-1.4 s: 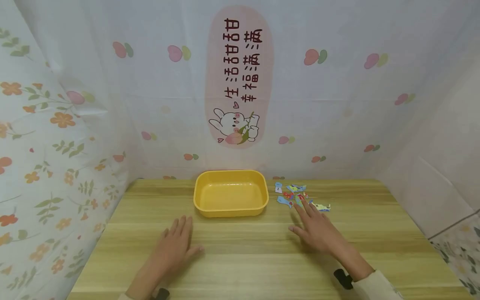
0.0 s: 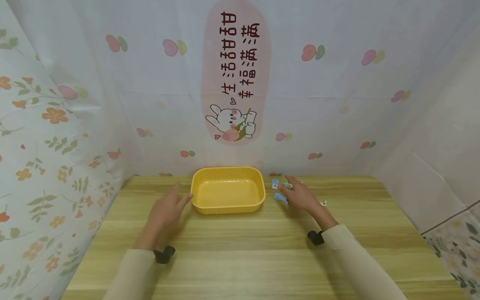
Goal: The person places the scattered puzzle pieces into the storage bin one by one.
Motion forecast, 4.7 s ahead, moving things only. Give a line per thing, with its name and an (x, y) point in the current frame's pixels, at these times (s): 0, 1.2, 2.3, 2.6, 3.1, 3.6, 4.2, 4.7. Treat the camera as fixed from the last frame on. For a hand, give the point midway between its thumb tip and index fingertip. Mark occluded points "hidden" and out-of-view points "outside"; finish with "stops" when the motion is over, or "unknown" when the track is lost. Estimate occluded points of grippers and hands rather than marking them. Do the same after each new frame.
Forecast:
small blue and white puzzle piece: (275, 184) (275, 184) hidden hidden (273, 181) (271, 174) (255, 171) (241, 172)
right hand: (285, 181) (281, 180) (275, 182) (277, 185) (281, 180) (277, 171) (261, 167) (247, 168)

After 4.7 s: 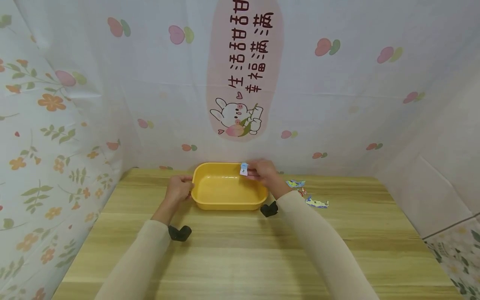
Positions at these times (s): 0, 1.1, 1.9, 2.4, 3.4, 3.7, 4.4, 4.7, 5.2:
small blue and white puzzle piece: (244, 169) (218, 177) (208, 182) stops
right hand: (249, 165) (224, 173) (213, 178) (212, 178) (219, 174) (229, 168) (250, 164) (257, 165) (271, 167)

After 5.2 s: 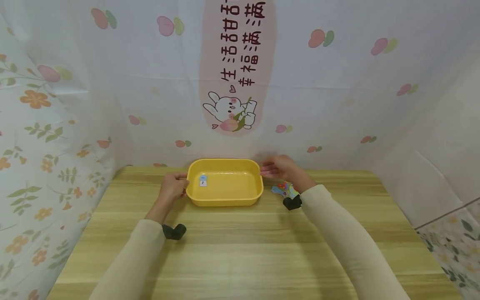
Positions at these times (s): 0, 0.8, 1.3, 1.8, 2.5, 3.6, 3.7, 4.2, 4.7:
green, blue and red puzzle piece: (292, 191) (292, 191) (292, 191) (292, 191) (292, 190) (291, 188) (290, 187) (288, 181) (276, 175)
right hand: (266, 162) (288, 173) (297, 180) (300, 185) (297, 189) (294, 189) (292, 186) (288, 176) (282, 174)

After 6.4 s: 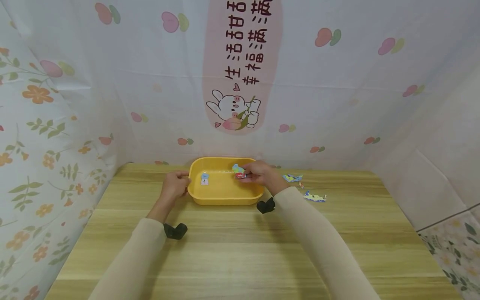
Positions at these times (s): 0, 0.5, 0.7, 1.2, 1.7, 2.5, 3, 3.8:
green, blue and red puzzle piece: (239, 172) (228, 174) (225, 176) (219, 178) stops
right hand: (244, 170) (233, 173) (231, 175) (224, 176) (222, 175) (222, 171) (222, 171) (231, 169)

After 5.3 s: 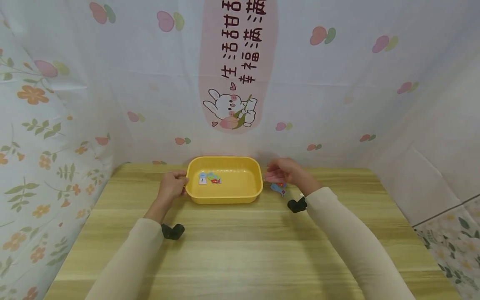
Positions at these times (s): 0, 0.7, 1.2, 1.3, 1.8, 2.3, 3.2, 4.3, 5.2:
right hand: (270, 168) (295, 164) (303, 168) (304, 169) (303, 170) (300, 172) (298, 177) (303, 169) (293, 166)

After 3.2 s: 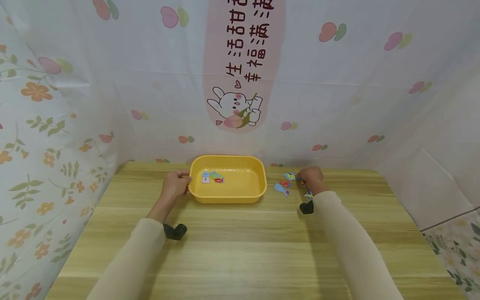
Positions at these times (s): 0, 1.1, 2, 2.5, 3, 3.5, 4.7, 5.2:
blue and yellow puzzle piece: (293, 177) (304, 178) (298, 174) (284, 175) (273, 171) (257, 171) (233, 173) (230, 176)
right hand: (303, 178) (308, 169) (298, 167) (289, 168) (278, 166) (261, 165) (238, 171) (235, 173)

